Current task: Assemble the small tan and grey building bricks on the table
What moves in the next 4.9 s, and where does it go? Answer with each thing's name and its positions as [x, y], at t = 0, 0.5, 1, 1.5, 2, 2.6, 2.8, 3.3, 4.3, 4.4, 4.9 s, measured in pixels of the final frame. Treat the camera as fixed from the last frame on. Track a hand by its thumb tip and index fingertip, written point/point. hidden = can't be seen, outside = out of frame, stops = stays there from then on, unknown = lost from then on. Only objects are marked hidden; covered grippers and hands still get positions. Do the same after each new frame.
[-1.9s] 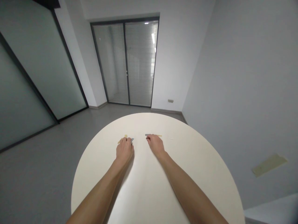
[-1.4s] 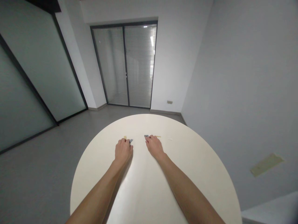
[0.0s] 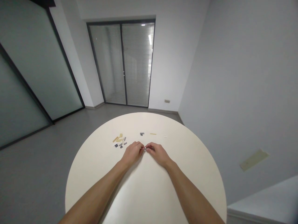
left hand: [143, 148]/[144, 150] [144, 147]/[146, 145] stops
right hand: [147, 149]/[145, 149] [148, 144]/[148, 143] [148, 146]/[147, 144] [150, 144]/[147, 147] [149, 144]/[147, 147] [149, 146]/[148, 143] [149, 146]/[149, 143] [149, 146]/[150, 143] [151, 144]/[148, 144] [151, 144]/[148, 143] [149, 146]/[147, 142]

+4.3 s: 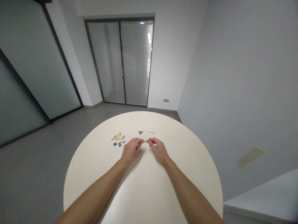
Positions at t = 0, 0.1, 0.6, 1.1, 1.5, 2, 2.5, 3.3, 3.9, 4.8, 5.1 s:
narrow grey brick: [146, 141] [146, 142] [145, 142] [145, 142] [145, 142] [145, 142] [144, 143] [145, 144] [145, 144] [141, 139] [140, 133]
left hand: [142, 143]/[144, 143] [142, 143]/[144, 143] [142, 142]/[144, 142] [143, 143]/[144, 142] [143, 143]/[144, 142] [142, 143]/[144, 143] [142, 144]/[143, 144] [143, 144]/[144, 145] [142, 145]/[144, 145] [136, 145]/[137, 145] [136, 145]/[137, 144]
right hand: [149, 142]/[147, 142] [149, 142]/[147, 141] [147, 144]/[146, 140] [147, 143]/[145, 140] [148, 143]/[145, 141] [148, 143]/[145, 143] [147, 144]/[145, 143] [148, 145]/[146, 143] [147, 146]/[146, 144] [143, 140]/[142, 141] [141, 135]/[139, 134]

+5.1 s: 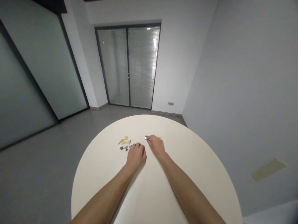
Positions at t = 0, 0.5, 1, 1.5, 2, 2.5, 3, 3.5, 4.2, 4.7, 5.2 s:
left hand: [143, 151]/[144, 150] [143, 151]/[145, 150] [140, 149]/[141, 148] [129, 147]/[130, 147] [131, 145]/[129, 144] [128, 144]/[129, 145] [130, 145]/[131, 145] [152, 149]/[152, 151] [151, 152]/[153, 148] stops
right hand: [148, 140]/[147, 139] [149, 139]/[148, 139] [151, 148]/[149, 147] [155, 155]/[152, 151] [155, 155]/[152, 152] [156, 155]/[152, 152] [156, 155]/[152, 152] [153, 153]/[152, 150] [156, 151]/[154, 147] stops

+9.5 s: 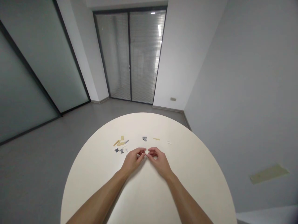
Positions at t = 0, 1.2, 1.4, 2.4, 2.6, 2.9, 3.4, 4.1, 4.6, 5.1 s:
small white brick: [147, 152] [148, 153] [147, 153] [147, 154] [147, 154] [147, 154] [147, 155] [147, 154] [146, 156] [157, 150]
right hand: [148, 155]/[148, 151] [148, 156]/[149, 152] [148, 156]/[149, 152] [148, 156]/[149, 154] [148, 156]/[148, 153] [148, 157]/[149, 153] [147, 157]/[148, 154] [148, 155]/[147, 152] [148, 154]/[146, 154] [159, 149]/[156, 147]

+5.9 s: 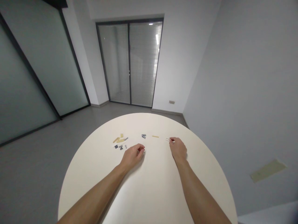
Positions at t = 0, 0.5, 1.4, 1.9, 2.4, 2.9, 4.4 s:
long tan brick: [120, 141] [120, 141] [122, 141] [122, 142] [128, 142] [148, 149] [150, 146]
left hand: [143, 150]/[144, 149] [143, 151]/[145, 150] [120, 142]/[121, 142] [121, 142]/[122, 142] [127, 142]/[130, 142] [147, 150]/[148, 150] [146, 149]/[149, 145]
right hand: [172, 140]/[170, 139] [170, 140]/[169, 140] [165, 145]/[163, 144] [164, 146]/[162, 146] [162, 147]/[160, 146] [151, 152]/[148, 150] [154, 148]/[152, 144]

